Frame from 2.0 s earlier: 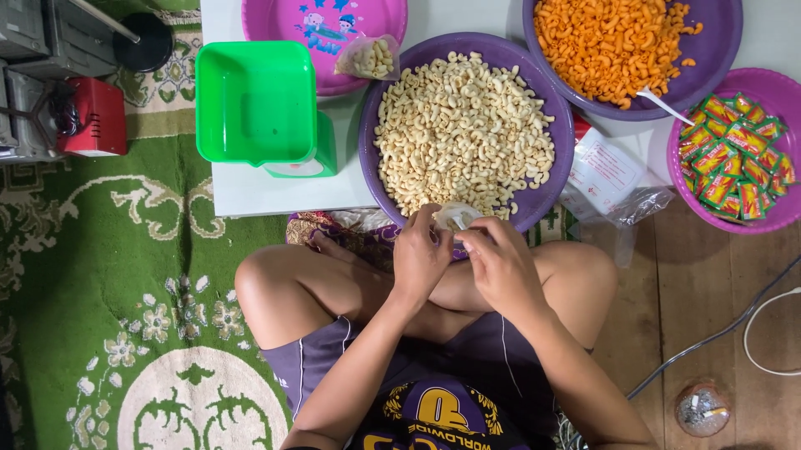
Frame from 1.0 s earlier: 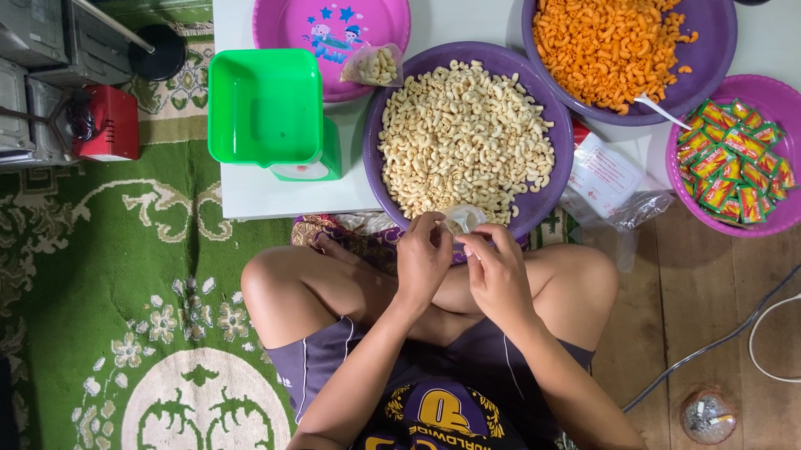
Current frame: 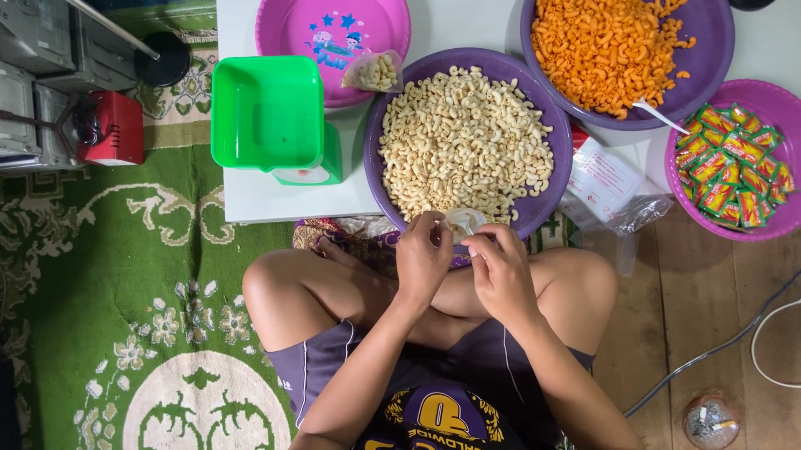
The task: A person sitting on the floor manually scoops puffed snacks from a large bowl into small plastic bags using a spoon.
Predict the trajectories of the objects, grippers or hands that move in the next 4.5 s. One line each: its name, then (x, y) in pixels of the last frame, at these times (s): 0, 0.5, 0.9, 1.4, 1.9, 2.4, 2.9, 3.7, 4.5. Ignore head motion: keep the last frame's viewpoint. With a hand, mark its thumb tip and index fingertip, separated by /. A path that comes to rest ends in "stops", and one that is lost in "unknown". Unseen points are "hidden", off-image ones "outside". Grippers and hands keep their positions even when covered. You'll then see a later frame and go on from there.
white plastic spoon: (472, 231) (560, 219) (548, 208) (531, 203) (523, 202) (543, 203) (553, 209) (492, 228) (493, 233)
right hand: (474, 248)/(461, 243) (584, 227)/(572, 218) (572, 216)/(560, 209) (542, 210)/(533, 198) (532, 208)/(523, 196) (563, 215)/(557, 204) (586, 221)/(576, 211) (507, 237)/(491, 228) (511, 245)/(495, 237)

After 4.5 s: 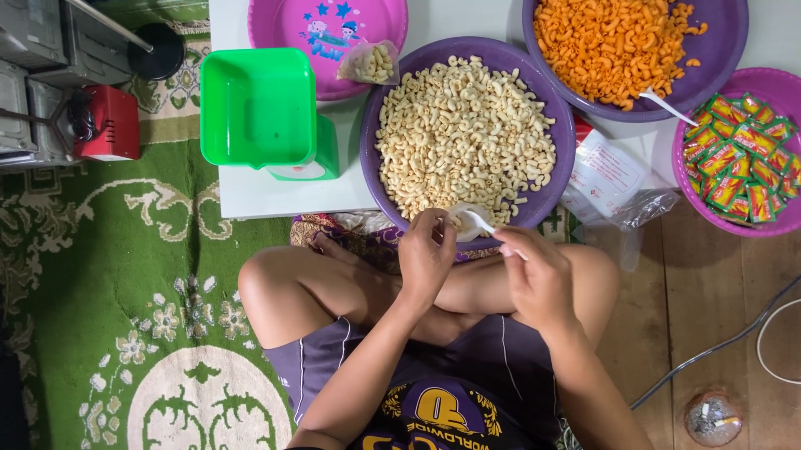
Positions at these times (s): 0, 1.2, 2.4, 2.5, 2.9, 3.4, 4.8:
white plastic spoon: (491, 230) (550, 200) (540, 201) (540, 200) (542, 201) (520, 227) (542, 234)
right hand: (509, 242)/(492, 234) (577, 214)/(566, 204) (564, 207)/(552, 199) (568, 207)/(557, 198) (576, 209)/(564, 202) (548, 231)/(538, 225) (574, 246)/(559, 234)

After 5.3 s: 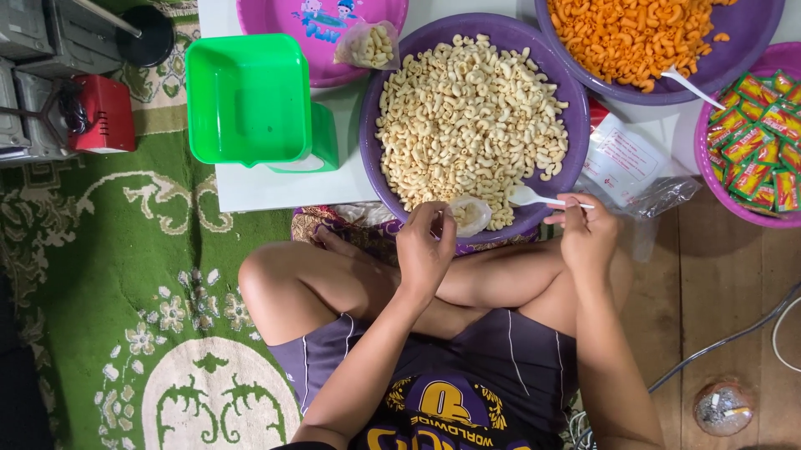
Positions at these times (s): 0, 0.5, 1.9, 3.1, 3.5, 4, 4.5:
white plastic spoon: (548, 200) (516, 193) (552, 197) (475, 223) (477, 224) (563, 170) (528, 166)
small clear plastic snack bag: (468, 216) (470, 216) (466, 218) (462, 208) (455, 208) stops
left hand: (447, 211)/(449, 210) (447, 210)/(450, 208) (445, 211)/(446, 210) (444, 215)/(443, 204) (436, 211)/(435, 202) stops
right hand: (571, 205)/(557, 199) (527, 205)/(516, 187) (584, 211)/(574, 199) (481, 229)/(468, 222) (481, 234)/(468, 225) (576, 175)/(570, 168) (533, 175)/(525, 159)

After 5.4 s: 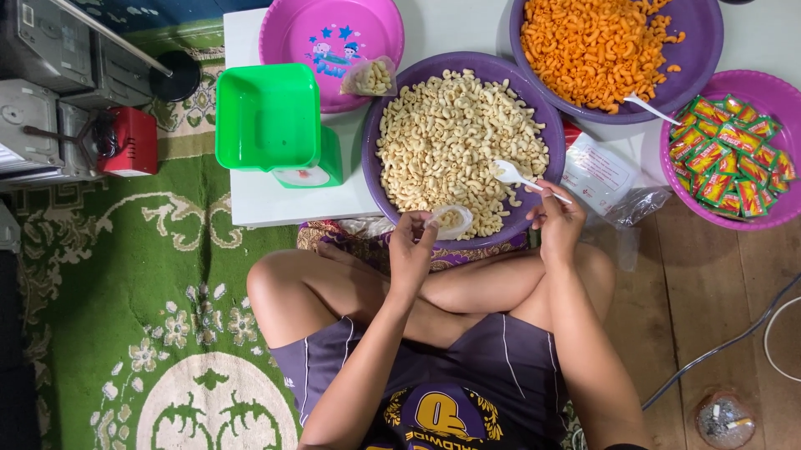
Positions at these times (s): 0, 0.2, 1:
white plastic spoon: (529, 183) (533, 195) (472, 232)
right hand: (547, 193)/(541, 182) (553, 202)/(546, 193) (477, 238)/(465, 226)

